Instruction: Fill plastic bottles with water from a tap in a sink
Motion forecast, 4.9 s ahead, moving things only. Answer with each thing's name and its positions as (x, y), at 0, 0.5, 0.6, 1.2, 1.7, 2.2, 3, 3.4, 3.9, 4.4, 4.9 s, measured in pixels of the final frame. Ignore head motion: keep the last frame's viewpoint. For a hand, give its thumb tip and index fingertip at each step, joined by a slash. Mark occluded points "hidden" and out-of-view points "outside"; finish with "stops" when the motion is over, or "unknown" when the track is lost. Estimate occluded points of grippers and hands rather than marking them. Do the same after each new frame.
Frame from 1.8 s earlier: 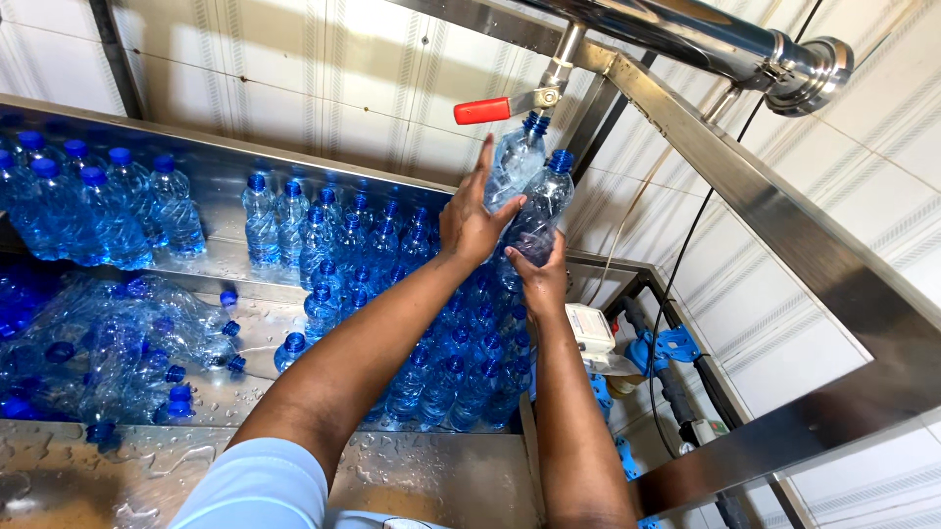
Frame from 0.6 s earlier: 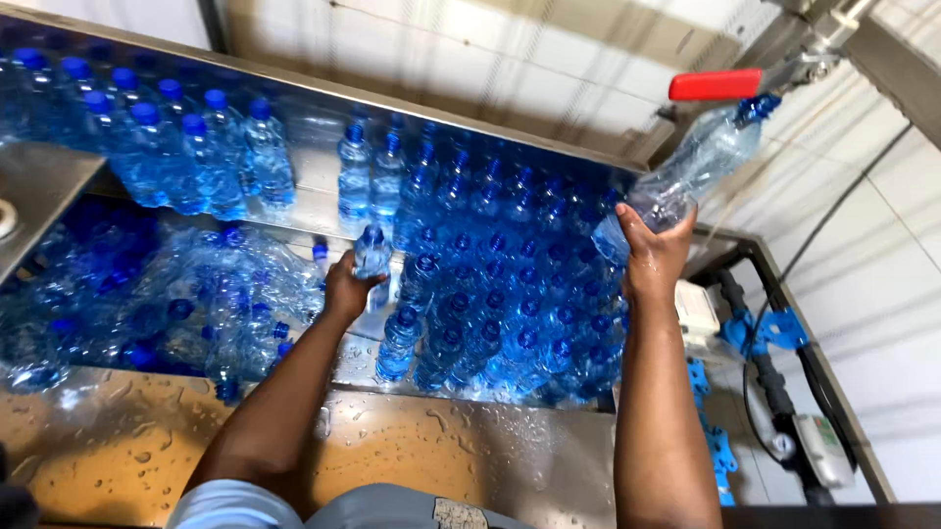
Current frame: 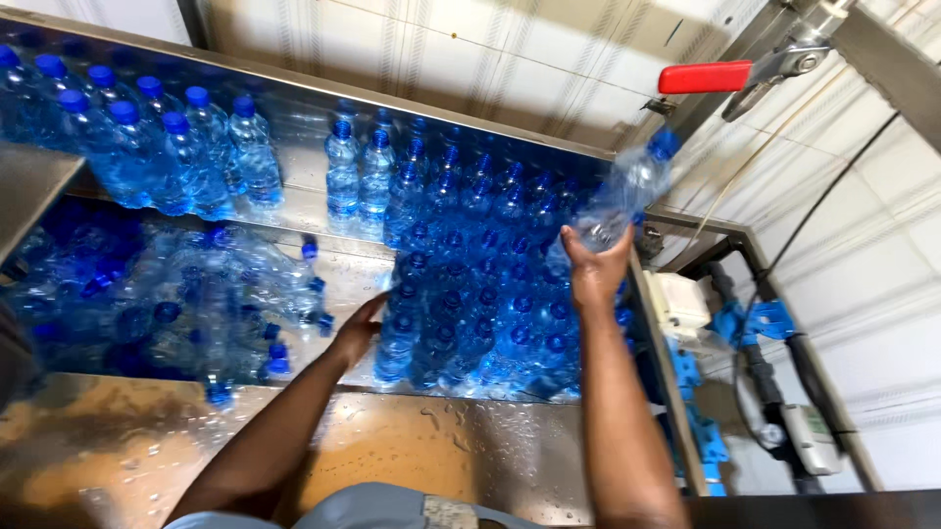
clear blue plastic bottle: (617, 201) (665, 177) (667, 173) (674, 174) (657, 166) (632, 187) (661, 151) (713, 157) (705, 181) (551, 176) (362, 175)
clear blue plastic bottle: hidden hidden hidden hidden hidden hidden (521, 157) (684, 188) (670, 189) (656, 155) (683, 176)
left hand: (387, 331)/(386, 293) (360, 320)/(357, 313) (364, 316)/(368, 309) (189, 273)/(104, 270) (316, 311)/(291, 310) (221, 285)/(167, 278) (498, 261)/(477, 172) (652, 188)/(613, 135) (647, 199)/(617, 159) (513, 193)/(476, 158) (372, 210)/(348, 192)
right hand: (561, 221)/(616, 211) (583, 189)/(652, 175) (581, 179)/(647, 166) (617, 202)/(657, 176) (603, 198)/(642, 176) (618, 191)/(674, 184) (603, 184)/(651, 173) (636, 225)/(629, 208) (636, 223)/(680, 197) (606, 191)/(658, 159) (631, 204)/(666, 183)

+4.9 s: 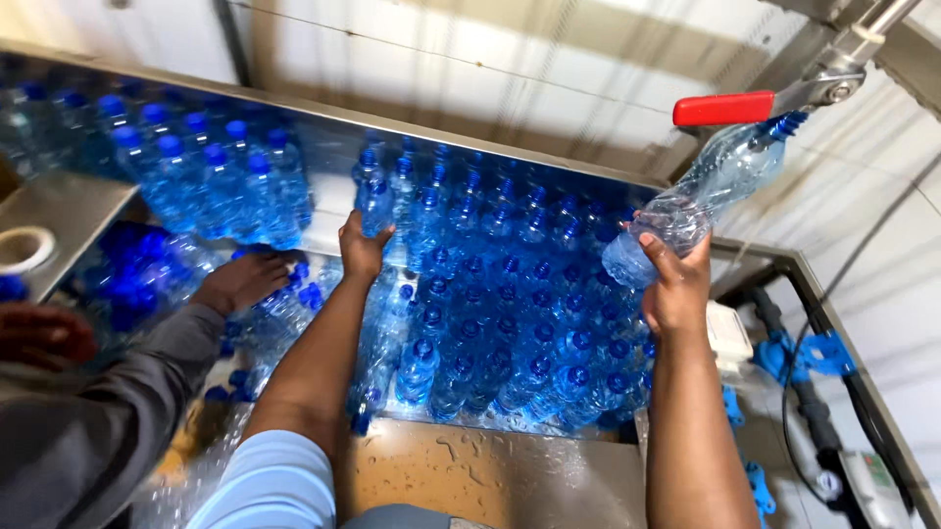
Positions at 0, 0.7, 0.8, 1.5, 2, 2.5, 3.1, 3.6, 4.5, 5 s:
clear blue plastic bottle: (373, 201) (386, 231) (386, 231) (386, 231) hidden hidden hidden hidden hidden hidden
clear blue plastic bottle: (703, 198) (706, 203) (706, 206) (718, 218) (703, 197) (728, 209) (726, 206) (724, 214) (605, 227) (370, 216)
clear blue plastic bottle: hidden (369, 287) (366, 288) (711, 236) (698, 247) (715, 229) (731, 236) (722, 229) (675, 211) (704, 210)
left hand: (393, 231)/(371, 214) (397, 295)/(359, 280) (388, 295)/(360, 286) (650, 303)/(692, 300) (692, 222)/(646, 167) (699, 225)/(662, 182) (698, 225)/(661, 181) (699, 225)/(658, 176) (600, 233)/(564, 203) (403, 227)/(379, 211)
right hand: (646, 228)/(686, 206) (643, 241)/(677, 221) (642, 238)/(676, 218) (716, 277)/(670, 250) (673, 257)/(670, 247) (677, 246)/(696, 226) (730, 247)/(701, 233) (671, 255)/(717, 232) (632, 239)/(696, 209) (639, 232)/(693, 213)

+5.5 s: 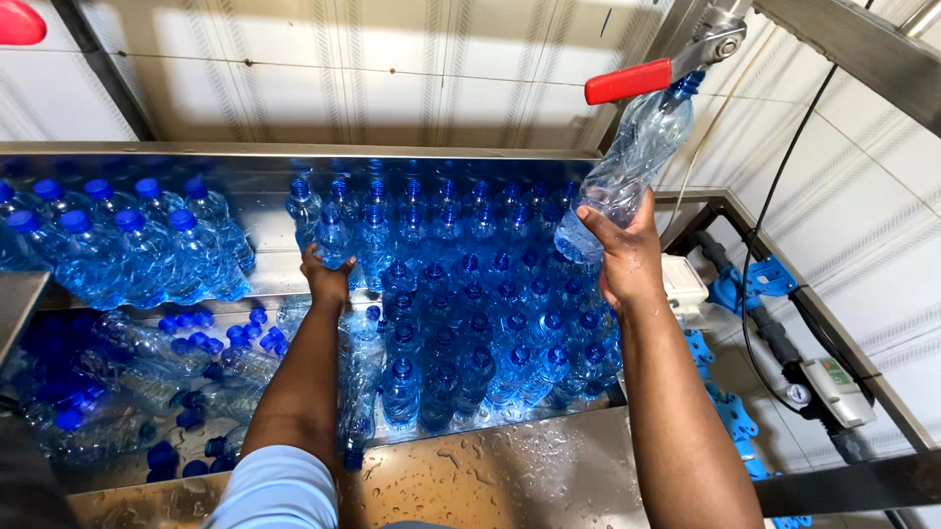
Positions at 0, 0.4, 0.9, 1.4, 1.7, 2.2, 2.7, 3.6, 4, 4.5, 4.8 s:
clear blue plastic bottle: (629, 165) (626, 162) (623, 154) (624, 118) (609, 146) (602, 148) (613, 150) (610, 156) (605, 151) (426, 169) (276, 195)
clear blue plastic bottle: (357, 389) (357, 389) (357, 400) (649, 239) (714, 220) (729, 233) (671, 196) (674, 198) (654, 185) (618, 159) (617, 160)
left hand: (355, 259)/(315, 243) (350, 281)/(318, 263) (376, 345)/(333, 354) (572, 281)/(609, 275) (610, 257)/(636, 237) (625, 171)/(586, 136) (626, 172)/(588, 134) (623, 174)/(585, 138) (624, 166)/(586, 135) (450, 195)/(408, 172) (281, 199)/(264, 195)
right hand: (583, 202)/(619, 184) (581, 200)/(619, 175) (571, 202)/(603, 172) (630, 208)/(588, 183) (651, 228)/(599, 192) (621, 234)/(620, 212) (601, 223)/(636, 199) (595, 224)/(641, 186) (597, 223)/(655, 180) (548, 187)/(595, 152) (549, 198)/(592, 185)

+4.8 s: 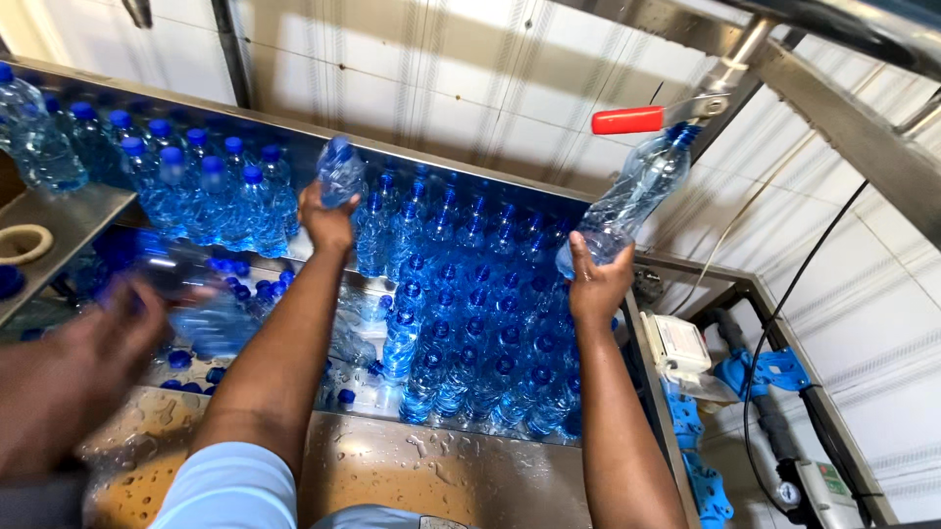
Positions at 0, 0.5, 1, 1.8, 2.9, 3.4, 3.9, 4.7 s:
clear blue plastic bottle: (337, 179) (344, 228) (347, 229) (334, 235) stops
clear blue plastic bottle: (629, 201) (648, 219) (639, 214) (602, 198) (616, 203) (639, 220) (632, 183) (577, 213)
clear blue plastic bottle: hidden hidden hidden hidden hidden (342, 326) (576, 249) (621, 237)
left hand: (340, 185)/(327, 178) (364, 237)/(342, 217) (362, 262)/(325, 239) (494, 158)/(475, 118) (327, 274)/(333, 264) (344, 341)/(349, 320) (586, 249)/(584, 198) (596, 246)/(566, 214)
right hand: (569, 231)/(612, 230) (592, 245)/(620, 248) (585, 240)/(613, 250) (554, 262)/(572, 238) (587, 260)/(597, 240) (609, 275)/(615, 248) (565, 298)/(601, 229) (585, 268)/(633, 246)

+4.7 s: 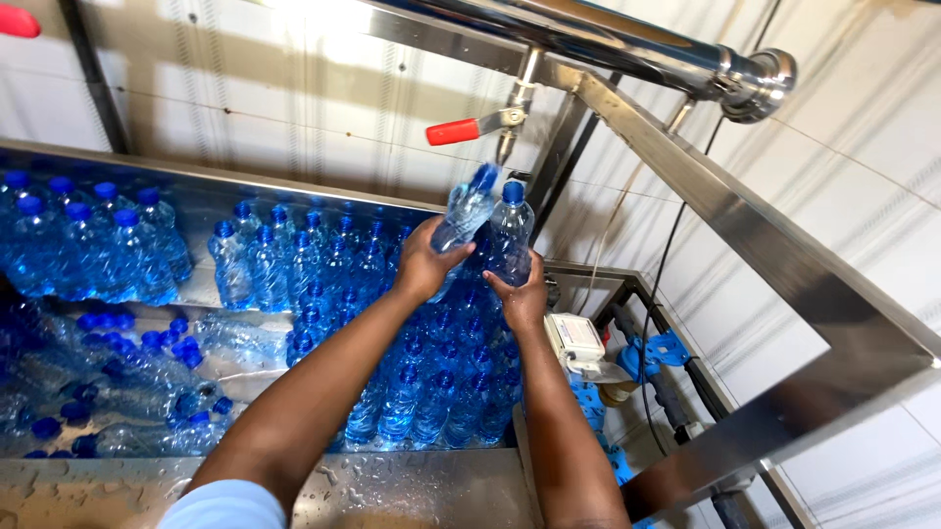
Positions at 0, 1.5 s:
left hand: (481, 246)/(455, 223) (270, 363)/(279, 338)

